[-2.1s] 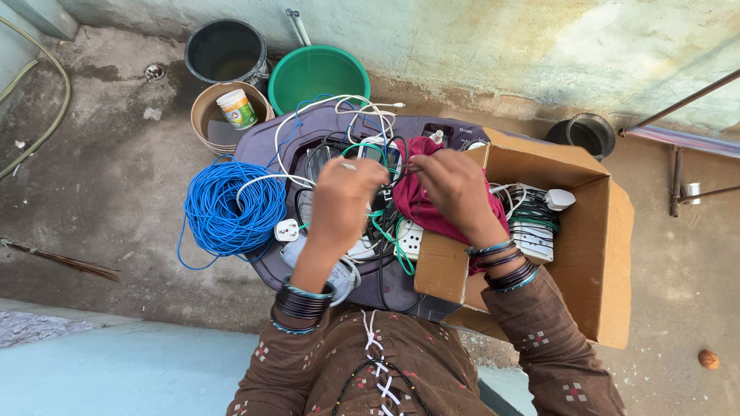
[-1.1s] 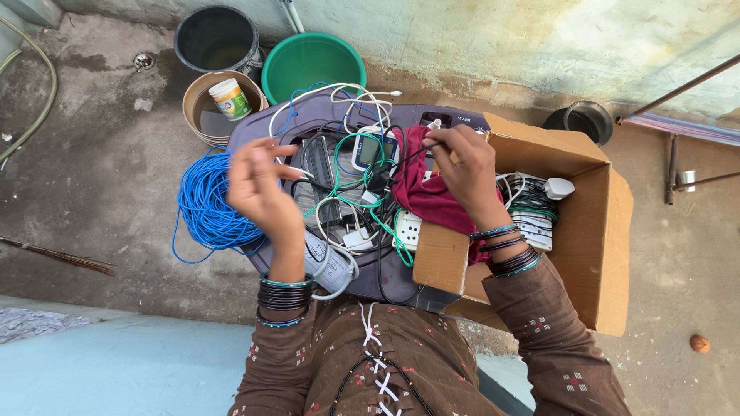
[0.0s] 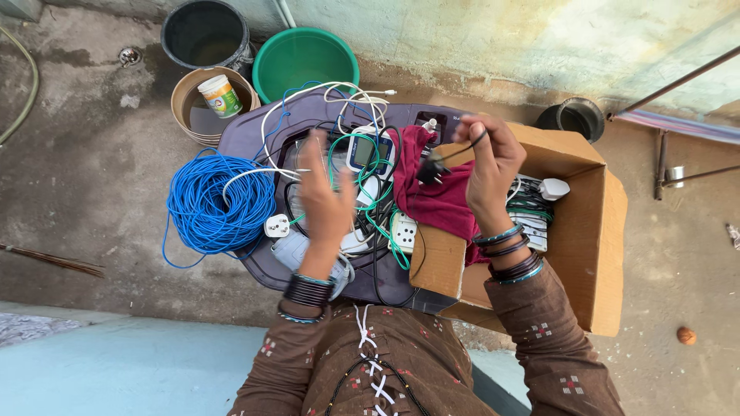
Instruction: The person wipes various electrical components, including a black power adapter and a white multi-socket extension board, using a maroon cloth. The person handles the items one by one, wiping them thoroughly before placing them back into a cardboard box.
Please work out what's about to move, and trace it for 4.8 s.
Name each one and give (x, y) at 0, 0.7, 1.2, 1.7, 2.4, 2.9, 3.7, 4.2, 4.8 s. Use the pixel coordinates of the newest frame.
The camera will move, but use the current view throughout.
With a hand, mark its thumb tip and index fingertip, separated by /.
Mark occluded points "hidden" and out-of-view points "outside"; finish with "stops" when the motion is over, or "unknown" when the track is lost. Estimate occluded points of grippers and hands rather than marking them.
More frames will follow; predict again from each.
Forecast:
black power adapter with cord: (431, 170) (375, 172) (375, 179) (376, 140) (310, 142) (373, 175) (364, 159) (351, 155) (346, 156)
left hand: (347, 170)/(321, 136) (384, 189)/(377, 159) (359, 163)/(379, 176) (372, 169)/(347, 133) (330, 154)/(295, 117) (379, 199)/(380, 148) (370, 200)/(356, 132) (360, 197)/(340, 126) (355, 202)/(335, 123)
right hand: (476, 124)/(465, 121) (485, 124)/(490, 100) (401, 173)/(392, 155) (389, 178)/(390, 173) (393, 193)/(392, 182) (424, 165)/(424, 150) (432, 194)/(433, 193) (436, 195)/(438, 193) (431, 204)/(433, 202)

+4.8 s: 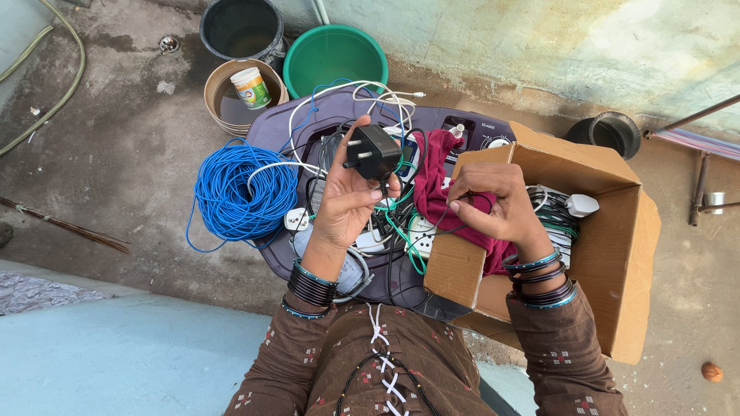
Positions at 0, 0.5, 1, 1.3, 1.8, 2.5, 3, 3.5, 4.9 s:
black power adapter with cord: (373, 151) (375, 151) (398, 165) (380, 173) (387, 173) (388, 172) (387, 172) (355, 153) (429, 206)
left hand: (379, 198)/(364, 118) (388, 194)/(361, 120) (421, 200)/(388, 135) (415, 193)/(390, 145) (422, 196)/(398, 155) (421, 194)/(397, 155) (419, 193)/(392, 155) (390, 164)/(334, 123) (424, 193)/(445, 197)
right hand: (455, 205)/(457, 204) (448, 206)/(441, 192) (418, 206)/(426, 198) (420, 205)/(435, 190) (425, 201)/(438, 187) (428, 189)/(439, 183) (426, 192)/(434, 182) (400, 202)/(405, 175) (604, 33)/(627, 39)

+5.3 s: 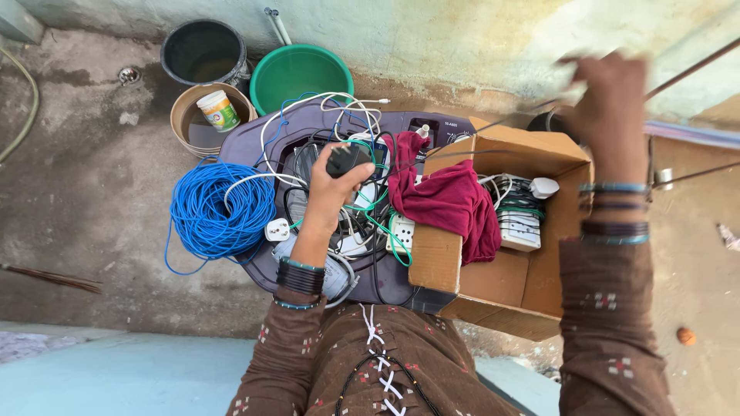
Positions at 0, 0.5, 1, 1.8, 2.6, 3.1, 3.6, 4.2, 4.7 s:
black power adapter with cord: (347, 162) (355, 153) (325, 144) (372, 136) (369, 146) (368, 152) (371, 156) (406, 180) (314, 176)
left hand: (369, 168)/(354, 153) (387, 159)/(363, 139) (353, 148)/(326, 131) (402, 144)/(368, 118) (384, 149)/(378, 141) (384, 159)/(373, 148) (384, 167)/(369, 146) (428, 190)/(427, 162) (299, 136)/(308, 161)
right hand: (549, 99)/(560, 66) (403, 159)/(401, 137) (558, 90)/(542, 103) (428, 165)/(417, 165) (517, 102)/(524, 108) (525, 101)/(526, 102) (410, 184)/(420, 174) (422, 176)/(424, 170) (483, 129)/(487, 115)

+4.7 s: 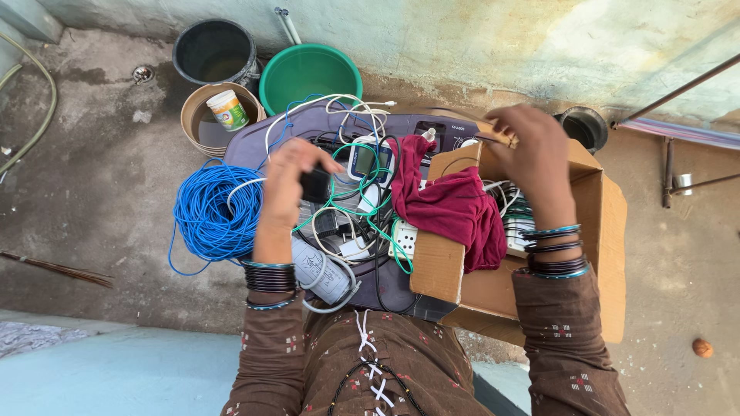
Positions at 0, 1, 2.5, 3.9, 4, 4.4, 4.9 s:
black power adapter with cord: (313, 184) (284, 191) (364, 216) (385, 240) (383, 236) (393, 225) (384, 206)
left hand: (298, 144)/(307, 169) (267, 162)/(276, 174) (354, 175)/(360, 196) (396, 217)/(402, 221) (393, 199)/(401, 209) (380, 178)/(390, 198) (364, 173)/(403, 181)
right hand: (485, 136)/(489, 122) (551, 105)/(551, 103) (369, 239)/(356, 228) (464, 133)/(449, 141) (463, 133)/(444, 139) (416, 170)/(408, 155) (389, 202)/(383, 169)

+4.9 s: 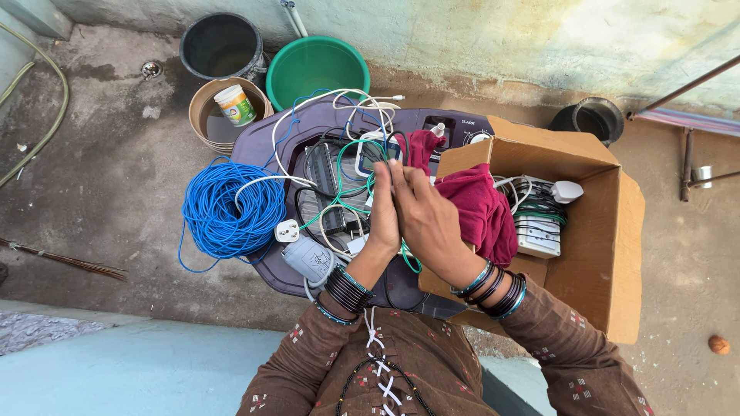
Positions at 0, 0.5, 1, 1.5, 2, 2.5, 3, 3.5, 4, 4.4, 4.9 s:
black power adapter with cord: (397, 202) (410, 173) (610, 192) (585, 242) (546, 241) (503, 193) (490, 178) hidden hidden hidden (474, 192)
maroon cloth: (472, 206) (472, 206) (472, 206) (463, 187) (422, 144) (403, 182) stops
left hand: (376, 169)/(416, 176) (397, 158)/(411, 137) (542, 221)/(548, 187) (534, 210)/(543, 200) (444, 156)/(447, 114) (499, 200)/(509, 157) (493, 201)/(502, 167) (489, 199)/(499, 166) stops
right hand: (401, 199)/(395, 165) (406, 187)/(412, 134) (602, 199)/(608, 190) (593, 229)/(591, 228) (547, 228)/(551, 223) (503, 182)/(507, 179) (495, 191)/(501, 181) (475, 206)/(485, 201) (475, 205)/(482, 193) (470, 204)/(474, 192) (469, 200)/(477, 179)

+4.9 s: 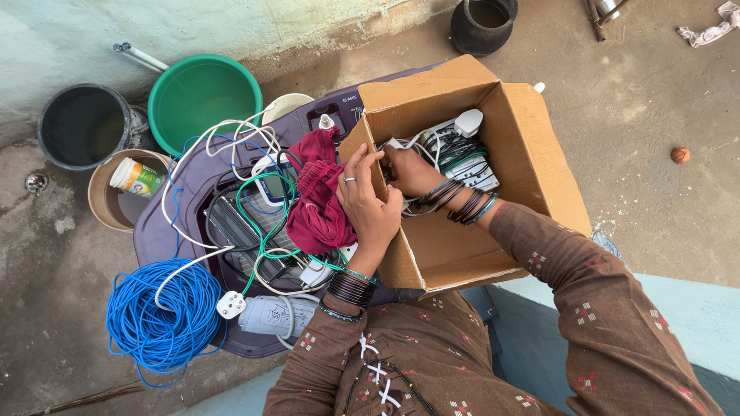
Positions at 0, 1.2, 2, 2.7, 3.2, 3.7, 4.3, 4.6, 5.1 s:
right hand: (389, 181)/(386, 157) (392, 183)/(395, 175) (385, 168)/(382, 157) (393, 184)/(387, 168) (397, 193)/(387, 160) (406, 192)/(382, 149) (406, 191)/(399, 189) (405, 197)/(397, 190) (412, 171)/(401, 165)

